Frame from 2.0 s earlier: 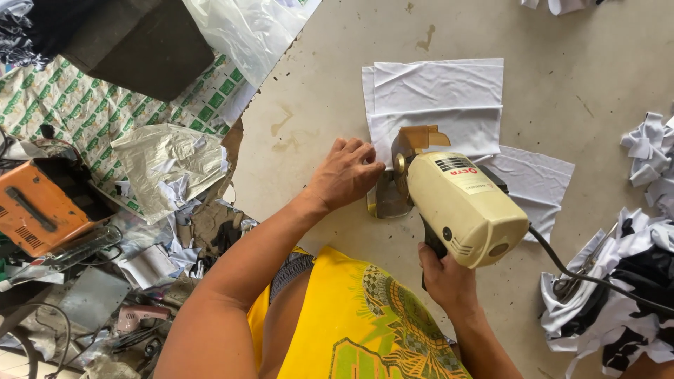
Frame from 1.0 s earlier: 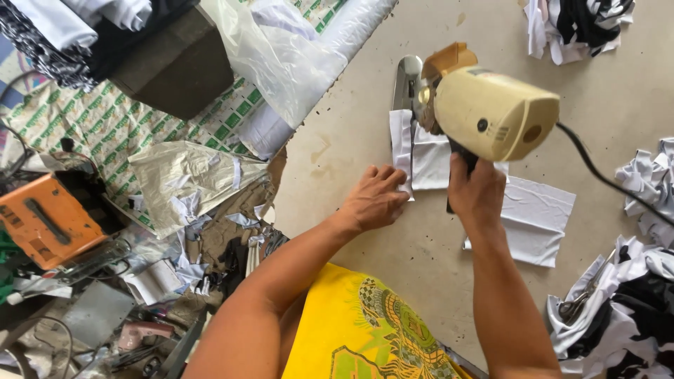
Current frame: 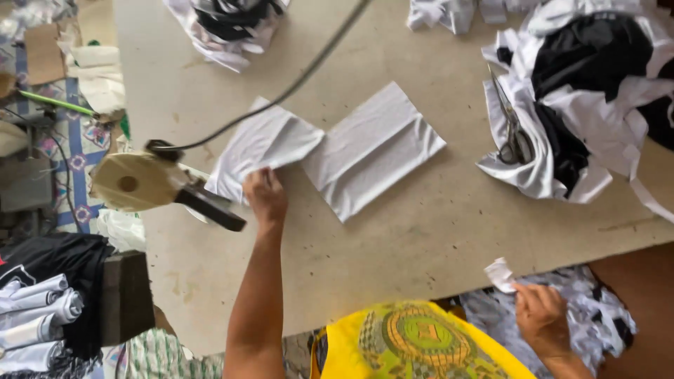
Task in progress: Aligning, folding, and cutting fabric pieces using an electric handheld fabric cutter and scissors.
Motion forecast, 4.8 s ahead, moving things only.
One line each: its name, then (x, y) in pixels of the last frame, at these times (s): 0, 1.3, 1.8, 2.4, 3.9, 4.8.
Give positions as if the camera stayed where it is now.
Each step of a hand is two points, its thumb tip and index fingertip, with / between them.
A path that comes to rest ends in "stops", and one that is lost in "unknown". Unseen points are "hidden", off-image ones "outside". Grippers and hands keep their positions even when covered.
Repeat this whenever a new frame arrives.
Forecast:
folded white fabric piece: (263, 145) (312, 168) (306, 167) (360, 74) hidden hidden
metal scissors: (510, 126) (413, 153) (502, 183) (537, 193) (555, 200) (555, 200)
white fabric with black printed panels: (574, 105) (574, 105) (574, 105) (574, 105) (574, 105) (353, 196)
left hand: (273, 173)/(273, 171) (330, 212)/(332, 208) (343, 197)/(344, 186) (340, 27)/(340, 13) (225, 215)/(219, 218) (207, 133)/(195, 145)
right hand: (520, 295)/(511, 283) (401, 184)/(407, 170) (509, 224)/(515, 201) (544, 238)/(541, 219) (485, 189)/(478, 179) (366, 206)/(367, 190)

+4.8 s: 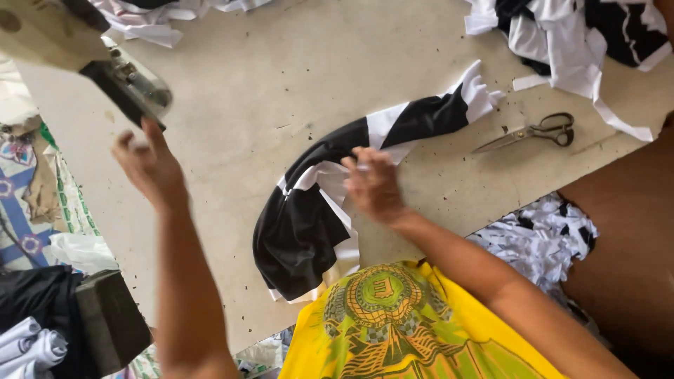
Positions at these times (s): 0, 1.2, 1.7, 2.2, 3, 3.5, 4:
white fabric with black printed panels: (337, 168) (275, 232) (287, 206) (296, 185) (315, 205) (315, 199) (315, 193)
left hand: (160, 127)/(149, 143) (101, 305)/(67, 315) unknown
right hand: (353, 176)/(351, 159) (453, 179)/(460, 151) unknown

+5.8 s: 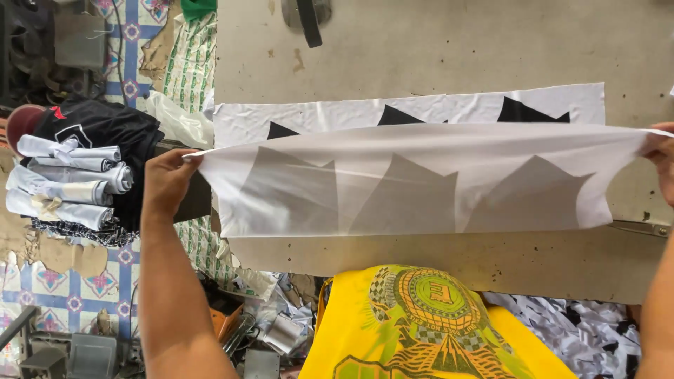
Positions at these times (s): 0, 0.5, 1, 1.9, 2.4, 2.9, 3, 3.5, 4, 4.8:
white fabric with black printed panels: (411, 174) (405, 163) (407, 163) (408, 154) (397, 157) (407, 151) (408, 152) (410, 153) (415, 160) (399, 163)
left hand: (203, 156)/(203, 154) (213, 137)/(214, 141) (220, 138)/(215, 151) (279, 154)/(272, 141) (285, 157)/(273, 140) (285, 158)/(272, 142) (285, 159)/(271, 142) (287, 157)/(274, 140) (296, 167)/(281, 140) (235, 234)/(236, 235)
right hand: (653, 133)/(650, 129) (631, 109)/(640, 106) (605, 107)/(613, 102) (602, 113)/(597, 98) (619, 141)/(627, 141) (594, 158)/(610, 165) (596, 159)/(612, 164) (602, 160)/(617, 162) (567, 158)/(580, 139) (585, 224)/(585, 222)

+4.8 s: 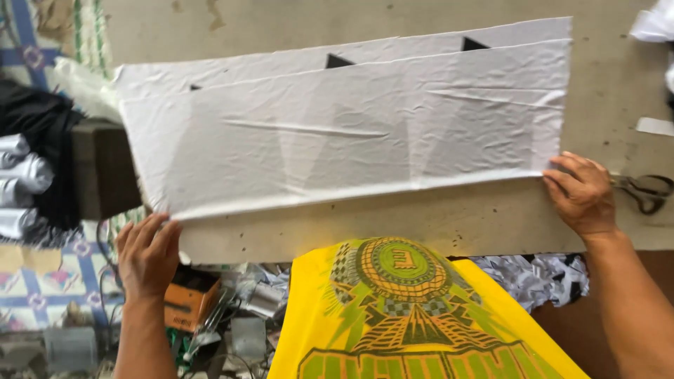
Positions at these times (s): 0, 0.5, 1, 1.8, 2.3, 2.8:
white fabric with black printed panels: (353, 126) (353, 123) (358, 103) (352, 107) (355, 103) (357, 98)
left hand: (175, 224)/(177, 226) (168, 218)/(169, 220) (139, 144)/(143, 147) (144, 128)/(146, 134) (144, 131)/(142, 132) (193, 130)/(197, 128)
right hand: (546, 176)/(545, 174) (559, 171)/(558, 168) (571, 89)/(571, 86) (568, 83)/(572, 75) (562, 79)/(569, 67) (549, 85)/(548, 73)

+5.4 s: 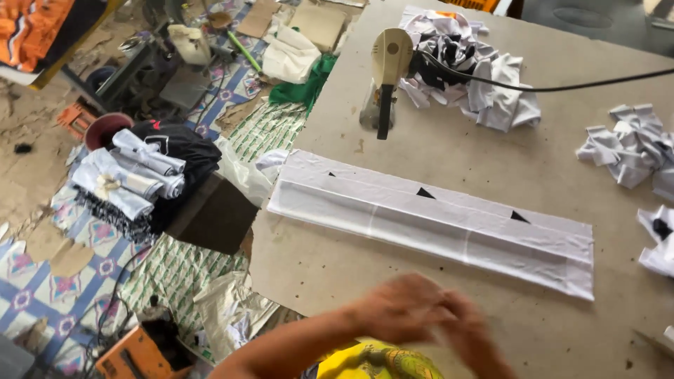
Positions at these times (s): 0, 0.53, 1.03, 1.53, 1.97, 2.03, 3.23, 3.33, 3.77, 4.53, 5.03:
left hand: (428, 339)/(444, 317) (387, 343)/(383, 349) (433, 347)/(447, 347) (310, 209)/(299, 186) (311, 207)/(307, 183) (311, 206)/(307, 182) (298, 177)/(283, 171) stops

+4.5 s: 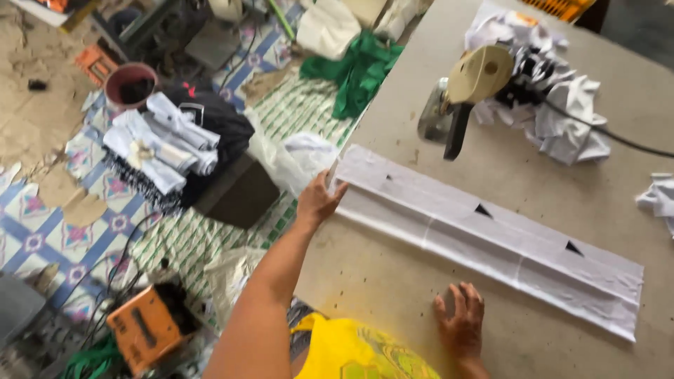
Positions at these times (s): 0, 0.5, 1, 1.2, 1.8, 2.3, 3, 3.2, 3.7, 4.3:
cream electric fabric cutter: (472, 89) (472, 89) (472, 89) (472, 89) (472, 89) (472, 89) (472, 89) (472, 89) (459, 81) (462, 71)
left hand: (344, 186)/(326, 172) (344, 188)/(325, 174) (344, 186)/(327, 172) (344, 189)/(327, 173) (341, 187)/(327, 172) (336, 179)/(324, 171) (399, 136)/(380, 112) (395, 137)/(378, 116) (395, 143)/(382, 119) (393, 143)/(378, 118)
right hand: (438, 301)/(450, 288) (437, 301)/(451, 287) (437, 300)/(450, 286) (437, 303)/(451, 288) (437, 301)/(452, 288) (435, 302)/(451, 288) (452, 282)/(462, 274) (451, 171)/(475, 160) (445, 129)/(453, 126) (438, 123)/(446, 122)

